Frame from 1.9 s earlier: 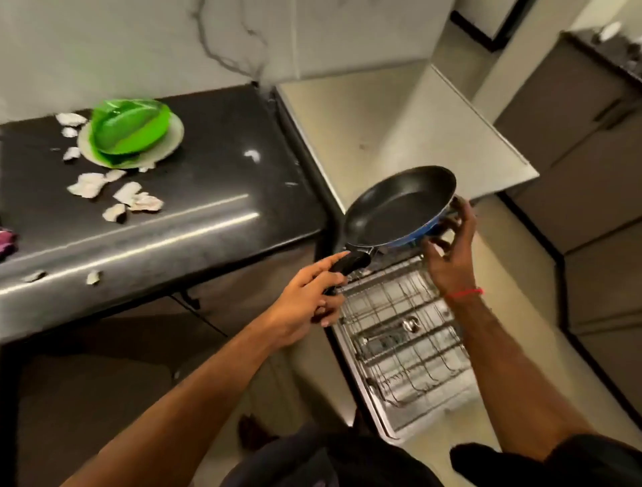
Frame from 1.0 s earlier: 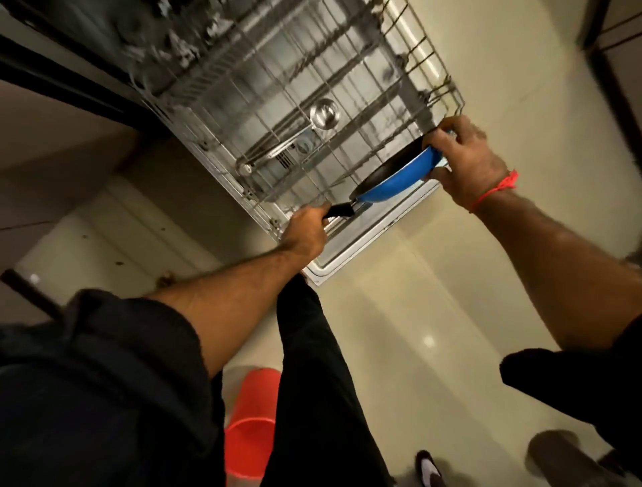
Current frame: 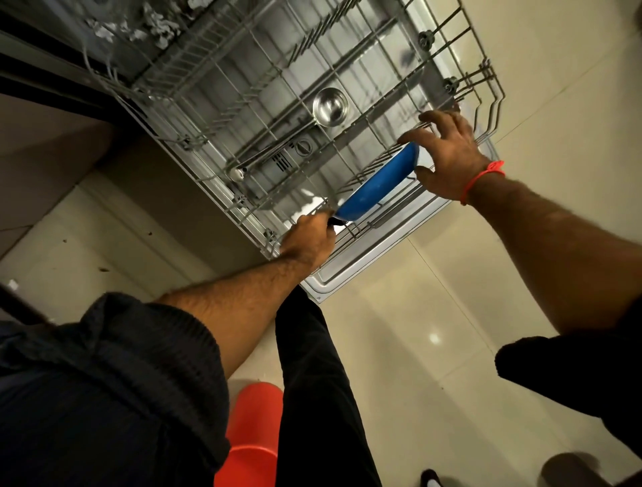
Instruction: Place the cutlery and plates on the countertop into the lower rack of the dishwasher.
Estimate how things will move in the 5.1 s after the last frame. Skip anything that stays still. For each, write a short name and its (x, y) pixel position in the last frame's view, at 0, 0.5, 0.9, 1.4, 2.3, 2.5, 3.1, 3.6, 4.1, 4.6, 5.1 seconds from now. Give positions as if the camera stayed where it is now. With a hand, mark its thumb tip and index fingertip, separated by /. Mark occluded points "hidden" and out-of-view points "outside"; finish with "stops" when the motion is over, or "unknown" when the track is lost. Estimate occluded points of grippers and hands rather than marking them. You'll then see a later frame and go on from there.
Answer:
blue frying pan: (379, 185) (391, 175) (395, 177) (389, 185) (398, 175) stops
left hand: (333, 224)/(332, 218) (346, 213)/(354, 198) (351, 224)/(361, 203) (335, 226)/(337, 207) outside outside unknown
right hand: (420, 173)/(404, 135) (392, 174)/(396, 147) (406, 174)/(409, 152) (394, 186)/(398, 146) (67, 257)/(59, 222) unknown

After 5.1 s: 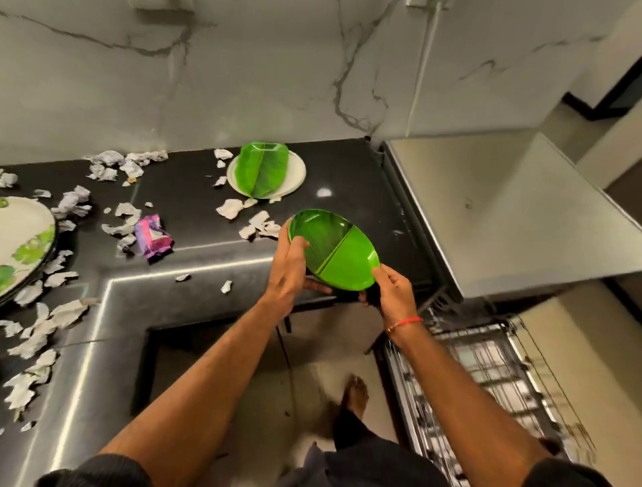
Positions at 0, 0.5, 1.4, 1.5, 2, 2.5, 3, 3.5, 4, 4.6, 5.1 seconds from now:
round green plate: (334, 250) (468, 365) (432, 373) (431, 369) (435, 376) (436, 364) stops
left hand: (304, 242)/(305, 220) (445, 330)/(451, 337) (430, 349)/(424, 358) (430, 344)/(424, 351) (445, 343)/(429, 345) (436, 344)/(424, 345) (428, 343)/(428, 343) (326, 290)/(332, 285) (241, 233)/(238, 225) (256, 186)/(256, 196) (224, 183)/(224, 186)
right hand: (371, 270)/(362, 273) (507, 406)/(505, 383) (447, 390)/(440, 389) (443, 386)/(436, 385) (445, 388)/(441, 390) (449, 394)/(456, 387) (443, 370)/(436, 360) (389, 313)/(382, 304) (314, 241)/(313, 227) (306, 189)/(302, 176) (308, 173)/(313, 164)

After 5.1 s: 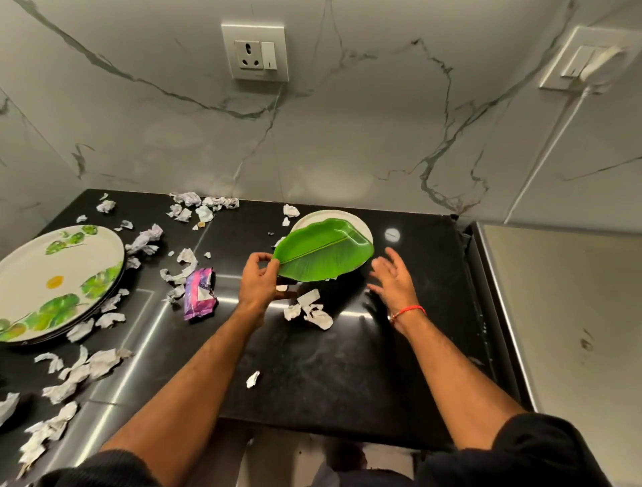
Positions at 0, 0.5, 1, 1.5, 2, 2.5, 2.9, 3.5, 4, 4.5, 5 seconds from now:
green leaf-shaped plate: (323, 251) (377, 435) outside outside outside outside outside outside stops
left hand: (277, 263)/(276, 265) (318, 368)/(322, 374) outside outside outside/(506, 482) (504, 478)/(489, 464) (515, 483)/(501, 475) outside outside (292, 395)/(301, 381) (282, 297)/(285, 280)
right hand: (373, 265)/(381, 252) (432, 448)/(437, 425) outside outside outside outside outside outside outside (352, 420)/(344, 409) (349, 294)/(350, 283)

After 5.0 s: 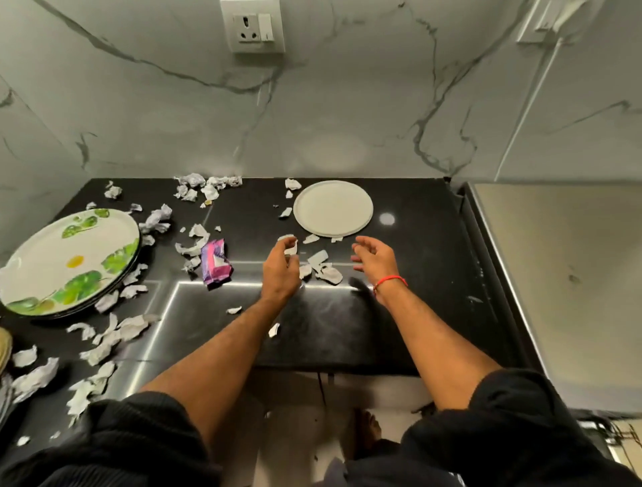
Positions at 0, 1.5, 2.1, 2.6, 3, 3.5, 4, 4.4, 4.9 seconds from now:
small white plate: (333, 208) (359, 282) (524, 482) outside outside (543, 469) stops
left hand: (294, 255)/(296, 240) (312, 252)/(320, 256) (481, 417)/(498, 402) outside/(560, 482) (564, 449)/(557, 447) (526, 424)/(521, 423) (526, 427)/(520, 427) (530, 433)/(526, 423) (498, 458)/(503, 448)
right hand: (357, 247)/(357, 238) (422, 287)/(429, 277) outside outside outside outside outside outside outside

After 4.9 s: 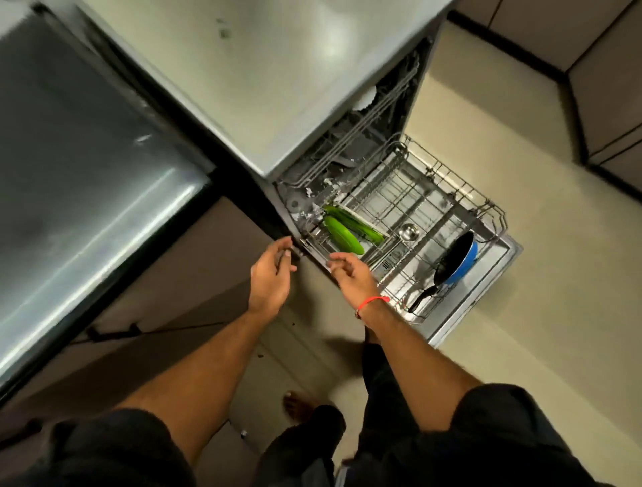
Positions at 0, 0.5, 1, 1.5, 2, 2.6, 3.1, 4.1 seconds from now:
tan speckled plate: hidden hidden outside outside outside outside outside (327, 242)
left hand: (284, 253)/(288, 241) outside outside outside outside outside outside (274, 237)/(255, 214)
right hand: (336, 272)/(328, 262) (72, 321)/(44, 321) outside outside outside outside outside (396, 227)/(397, 205)

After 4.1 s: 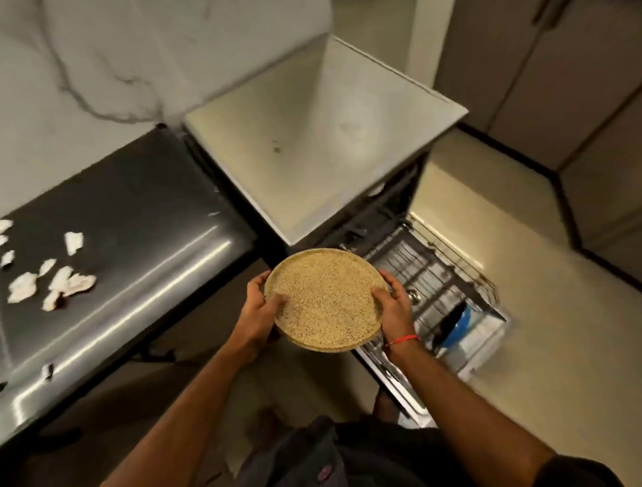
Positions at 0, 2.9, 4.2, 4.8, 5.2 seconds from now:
tan speckled plate: (327, 299) (375, 273) (254, 345) hidden hidden
left hand: (288, 292)/(277, 275) (345, 249)/(338, 253) outside outside outside
right hand: (377, 292)/(379, 276) (390, 285)/(401, 288) (23, 408)/(7, 408) outside outside

